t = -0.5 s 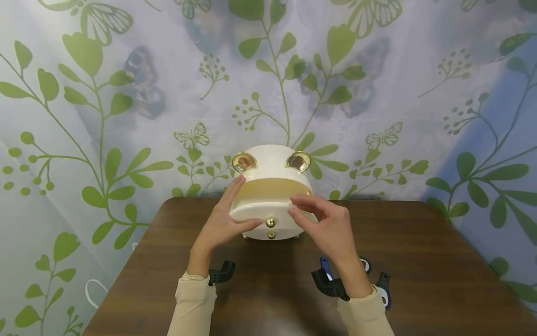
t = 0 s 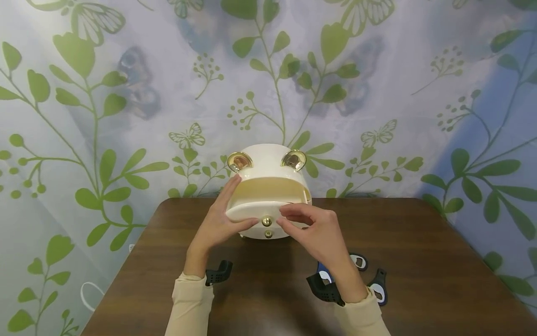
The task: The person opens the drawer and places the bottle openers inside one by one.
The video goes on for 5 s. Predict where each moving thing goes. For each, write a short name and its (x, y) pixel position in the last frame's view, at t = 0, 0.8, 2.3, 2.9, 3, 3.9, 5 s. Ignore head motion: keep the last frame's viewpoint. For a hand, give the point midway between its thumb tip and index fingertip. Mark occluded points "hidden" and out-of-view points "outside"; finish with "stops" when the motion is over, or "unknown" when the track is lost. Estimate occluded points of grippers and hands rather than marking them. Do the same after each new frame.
cream half-round top drawer with gold knob: (267, 209) (267, 210) (267, 202) (267, 194) stops
right hand: (283, 217) (270, 224) (271, 212) (271, 203) (271, 201) (272, 202) (271, 217)

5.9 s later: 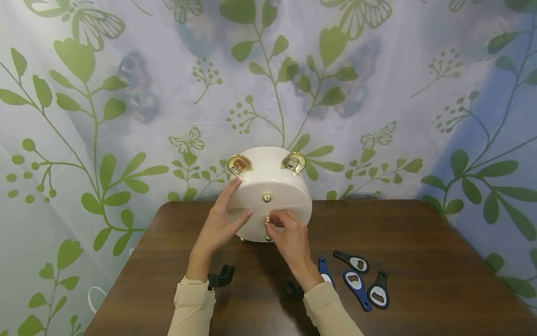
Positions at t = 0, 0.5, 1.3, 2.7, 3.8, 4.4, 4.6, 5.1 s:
cream rectangular middle drawer with gold knob: (267, 218) (268, 220) (268, 222) (269, 231) stops
right hand: (270, 222) (271, 223) (271, 231) (274, 245) (297, 229) (320, 218) (326, 218) (336, 220)

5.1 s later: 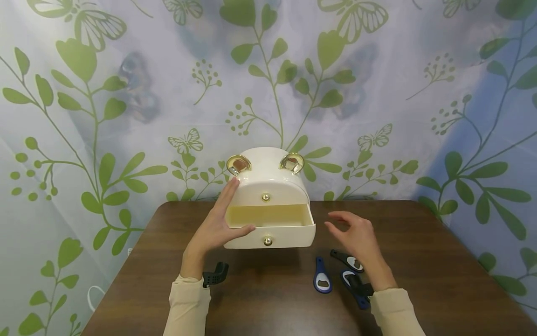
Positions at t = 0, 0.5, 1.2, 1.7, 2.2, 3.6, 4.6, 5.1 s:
black bottle opener: (349, 261) (349, 261) (349, 261) (343, 255) (343, 254) (341, 243) (343, 226) (337, 223)
right hand: (333, 220) (337, 227) (339, 240) (337, 249) (336, 252) (332, 241) (330, 222) (324, 218)

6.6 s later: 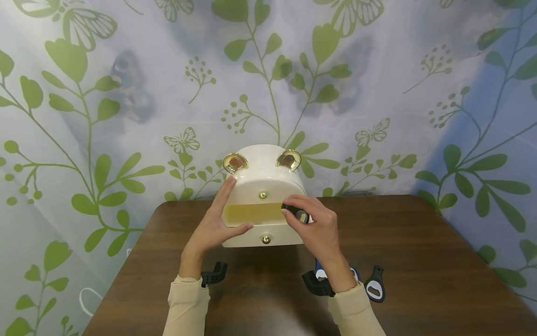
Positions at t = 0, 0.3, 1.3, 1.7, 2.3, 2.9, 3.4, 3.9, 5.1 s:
black bottle opener: (297, 213) (290, 214) (277, 210) (276, 215) (273, 219) hidden hidden hidden hidden
right hand: (287, 208) (280, 210) (269, 205) (267, 213) (265, 218) (271, 218) (283, 216) (299, 215) (335, 221)

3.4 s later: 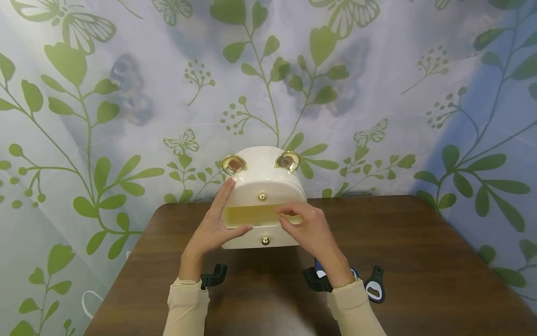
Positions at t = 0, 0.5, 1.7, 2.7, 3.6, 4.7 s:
right hand: (282, 217) (298, 215) (334, 221) (348, 233) (359, 248) (372, 260)

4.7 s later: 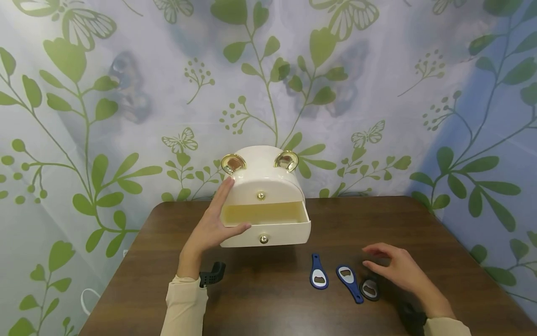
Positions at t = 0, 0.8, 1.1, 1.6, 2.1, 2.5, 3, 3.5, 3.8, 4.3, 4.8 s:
black bottle opener: (371, 285) (371, 284) (371, 283) (360, 276) (355, 276) stops
blue bottle opener: (349, 281) (349, 281) (349, 281) (339, 277) (336, 276) (332, 274) stops
right hand: (368, 259) (369, 270) (367, 271) (363, 270) (356, 270) (347, 275) (349, 275) (351, 271) (351, 272) (349, 278) (352, 277)

